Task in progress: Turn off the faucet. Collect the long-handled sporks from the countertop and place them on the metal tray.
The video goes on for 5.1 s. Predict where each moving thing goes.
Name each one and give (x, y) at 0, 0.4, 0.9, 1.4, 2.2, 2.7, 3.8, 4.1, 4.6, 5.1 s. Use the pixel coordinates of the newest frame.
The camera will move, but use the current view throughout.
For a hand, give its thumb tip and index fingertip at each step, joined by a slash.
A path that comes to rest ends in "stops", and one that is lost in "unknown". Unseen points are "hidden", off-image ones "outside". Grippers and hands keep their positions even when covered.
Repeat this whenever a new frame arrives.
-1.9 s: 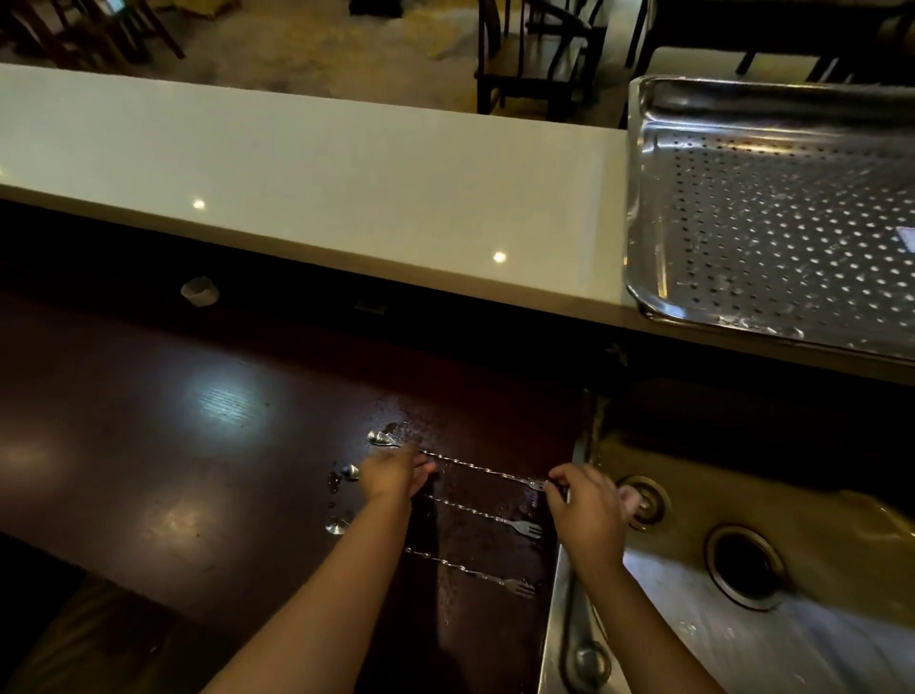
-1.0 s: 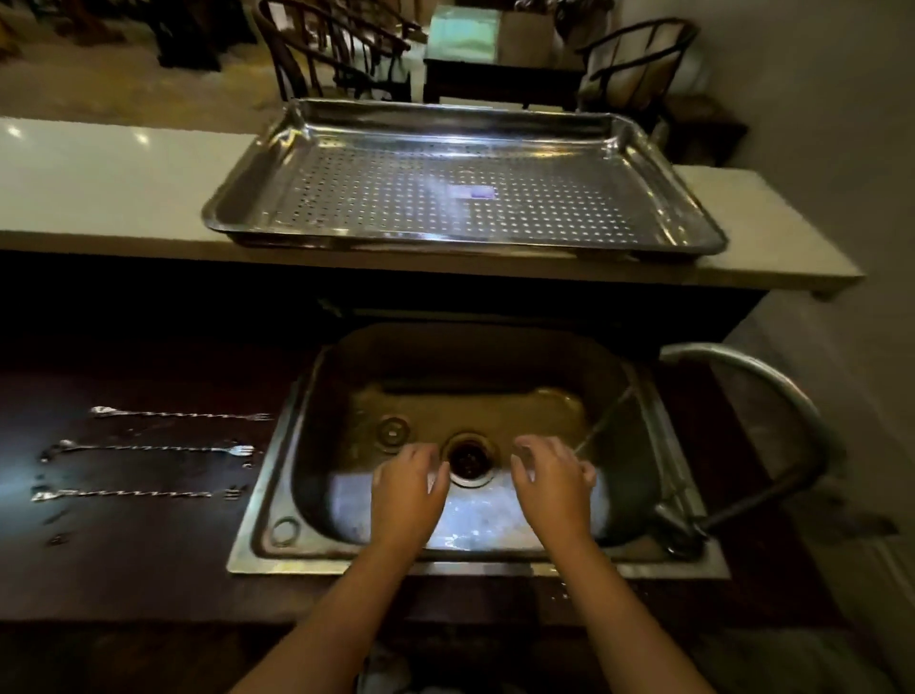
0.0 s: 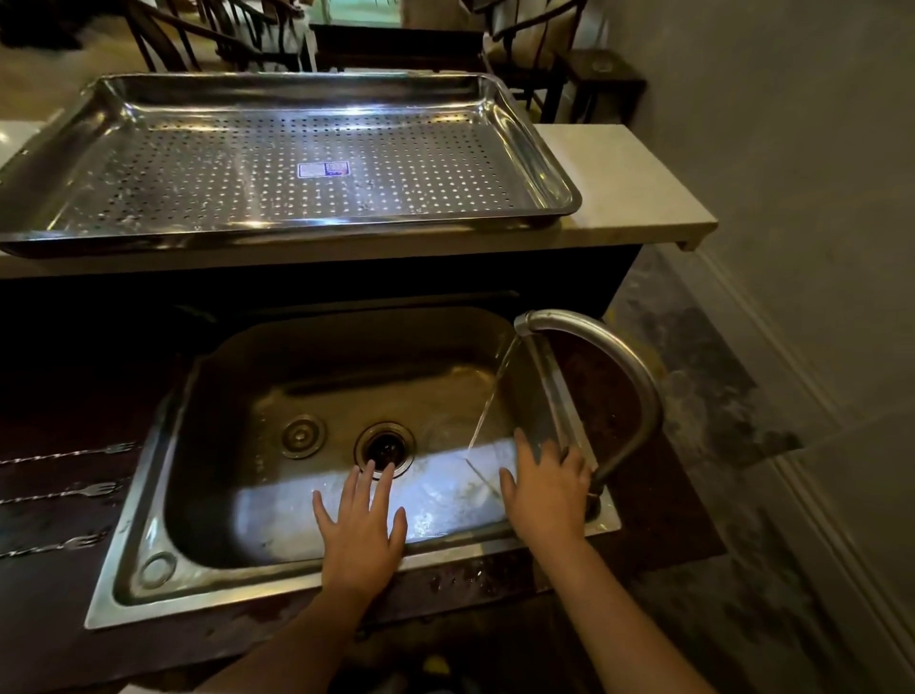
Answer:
long twisted metal spork: (26, 551) (26, 551) (26, 551) (26, 551) (26, 551) (9, 536) (50, 523) (41, 532) (23, 553) outside
long twisted metal spork: (52, 455) (52, 455) (52, 455) (52, 455) (52, 455) (44, 478) (61, 512) (54, 518) (11, 493) outside
long twisted metal spork: (37, 497) (37, 497) (37, 497) (37, 497) (37, 497) (19, 505) (39, 517) (31, 523) (5, 513) outside
left hand: (401, 499)/(389, 473) (400, 506)/(387, 466) (377, 492)/(362, 455) (105, 510)/(84, 479) outside outside outside outside outside outside
right hand: (502, 464)/(522, 426) (491, 489)/(512, 448) (459, 483)/(479, 444) (189, 492)/(202, 444) outside/(39, 443) (3, 539)/(36, 466) (34, 525)/(44, 512) (24, 536)/(30, 530) outside outside

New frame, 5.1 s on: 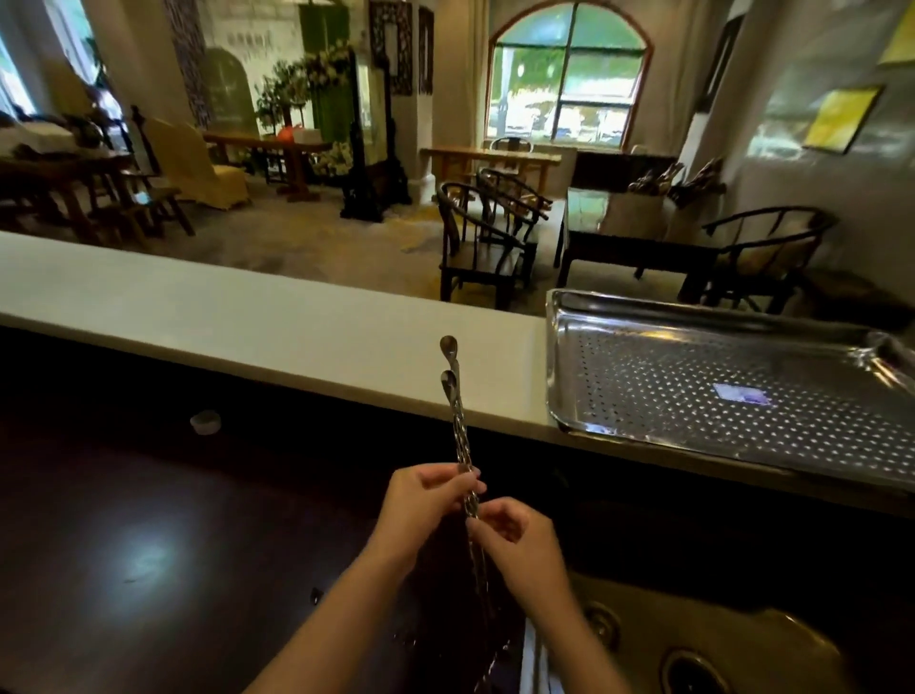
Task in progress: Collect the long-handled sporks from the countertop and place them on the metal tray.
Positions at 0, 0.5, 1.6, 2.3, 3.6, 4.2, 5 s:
long twisted metal spork: (476, 551) (599, 488) (715, 346) (673, 393) hidden (671, 388) (671, 388)
long twisted metal spork: (465, 458) (584, 377) (656, 332) (653, 320) (742, 337) (780, 347) (740, 403)
long twisted metal spork: (467, 486) (584, 407) (652, 349) (644, 343) (713, 373) (700, 338) (696, 339)
left hand: (475, 479)/(482, 470) (613, 387)/(627, 383) (672, 322)/(682, 331) (664, 310)/(671, 321) (732, 341)/(743, 341) (723, 309)/(733, 310) (720, 313)/(720, 313)
right hand: (466, 522)/(464, 517) (585, 426)/(592, 423) (708, 365)/(709, 367) (684, 395)/(686, 390) (733, 312)/(737, 313) (765, 318)/(768, 324) (736, 383)/(736, 382)

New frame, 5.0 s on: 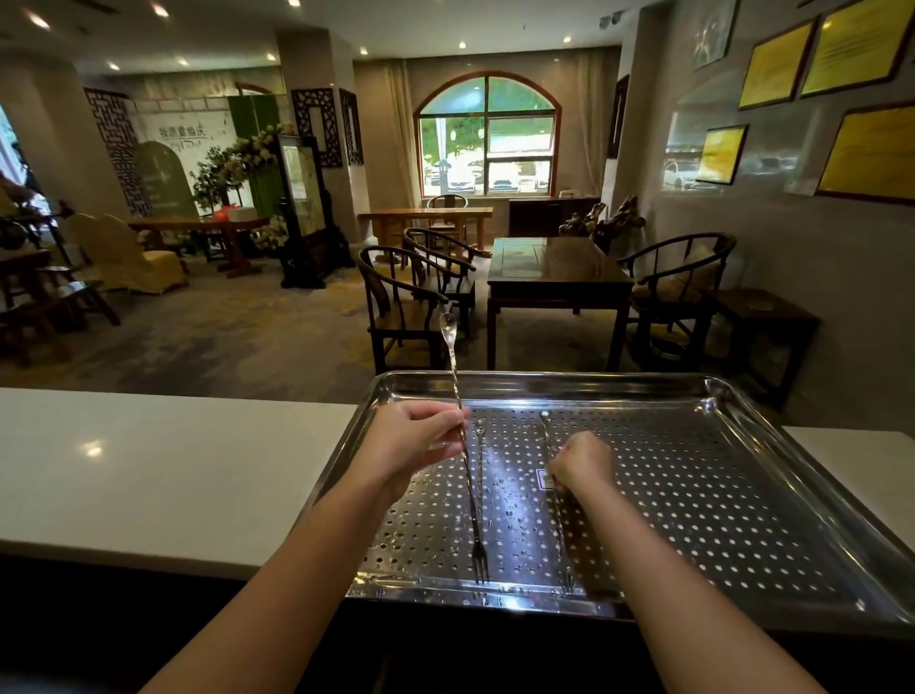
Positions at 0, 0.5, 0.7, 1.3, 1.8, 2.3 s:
long twisted metal spork: (465, 441) (461, 445) (459, 443) (606, 426) (632, 483) (628, 505)
left hand: (464, 416)/(470, 413) (459, 417)/(464, 415) (459, 418)/(464, 415) (608, 405)/(611, 407) (628, 450)/(626, 455) (621, 476)/(621, 478)
right hand: (558, 468)/(556, 468) (563, 472)/(558, 473) (546, 466)/(552, 474) (603, 453)/(606, 455) (633, 485)/(635, 492) (631, 509)/(632, 508)

